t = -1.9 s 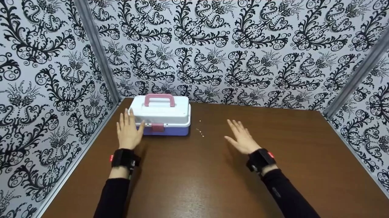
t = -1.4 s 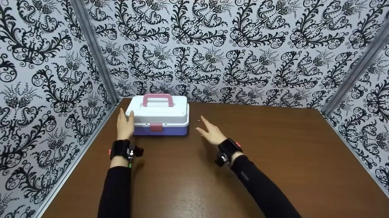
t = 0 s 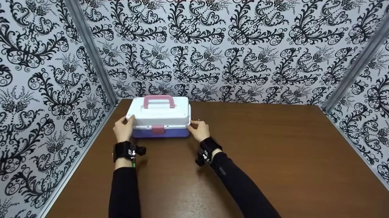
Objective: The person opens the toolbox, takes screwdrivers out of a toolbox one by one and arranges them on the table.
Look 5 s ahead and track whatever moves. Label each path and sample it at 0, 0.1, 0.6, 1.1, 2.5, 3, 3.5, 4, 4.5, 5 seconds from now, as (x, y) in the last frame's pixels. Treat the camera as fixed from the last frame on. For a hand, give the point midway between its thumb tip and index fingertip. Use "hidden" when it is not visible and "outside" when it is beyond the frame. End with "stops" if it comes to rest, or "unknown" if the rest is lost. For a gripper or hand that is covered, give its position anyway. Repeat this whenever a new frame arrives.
white and purple toolbox with pink handle: (159, 117) (160, 118) (168, 121) (178, 125) (214, 136) stops
left hand: (132, 117) (133, 118) (142, 123) (152, 133) (184, 142) stops
right hand: (190, 125) (190, 126) (199, 130) (210, 136) (250, 151) (250, 145) (216, 154) (212, 154) stops

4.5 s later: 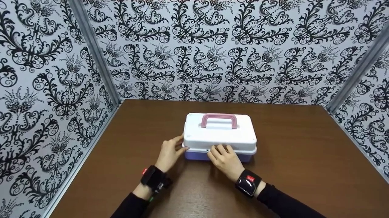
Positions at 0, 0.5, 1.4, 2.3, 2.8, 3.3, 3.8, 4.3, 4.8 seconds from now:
right hand: (213, 155) (215, 155) (215, 154) (219, 169) (219, 172) (219, 171) (241, 149) (255, 145) (253, 145)

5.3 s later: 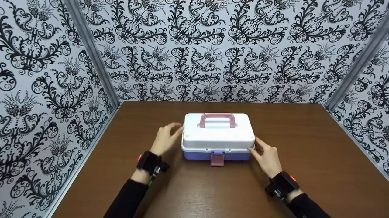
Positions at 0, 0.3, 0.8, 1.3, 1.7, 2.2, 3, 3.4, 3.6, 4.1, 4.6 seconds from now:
white and purple toolbox with pink handle: (218, 136) (218, 136) (218, 136) (218, 135) (216, 134) (214, 133) (210, 137) stops
left hand: (184, 128) (186, 118) (189, 119) (188, 121) (186, 123) (188, 128) (193, 142) (196, 149) (197, 150) (198, 125) (204, 118)
right hand: (252, 143) (252, 144) (252, 144) (253, 142) (249, 136) (239, 134) (228, 130) (227, 127) stops

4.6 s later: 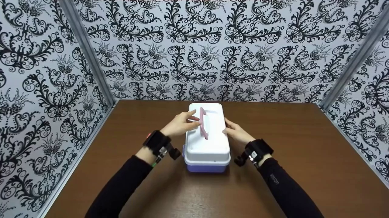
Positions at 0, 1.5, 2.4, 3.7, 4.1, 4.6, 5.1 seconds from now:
white and purple toolbox with pink handle: (207, 137) (207, 137) (207, 137) (201, 135) (198, 135) (192, 134) (188, 135)
left hand: (200, 118) (207, 122) (205, 121) (166, 116) (158, 120) (150, 118) (148, 126)
right hand: (223, 126) (225, 132) stops

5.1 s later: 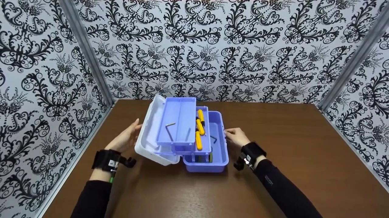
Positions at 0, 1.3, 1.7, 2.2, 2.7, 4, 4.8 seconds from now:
left hand: (147, 126) (147, 140) (145, 141) (147, 144) (145, 142) (144, 133) (145, 133)
right hand: (225, 134) (225, 134) (225, 134) (224, 134) (224, 134) (225, 130) (201, 133)

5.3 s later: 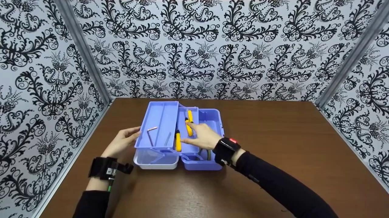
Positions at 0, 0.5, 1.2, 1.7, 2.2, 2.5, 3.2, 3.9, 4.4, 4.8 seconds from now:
yellow-handled screwdriver: (178, 140) (178, 140) (179, 138) (182, 134) (194, 125) (205, 124) (233, 128) (246, 140) stops
right hand: (185, 132) (184, 139) (182, 142) (185, 138) (196, 130) (209, 128) (236, 135) (250, 145) stops

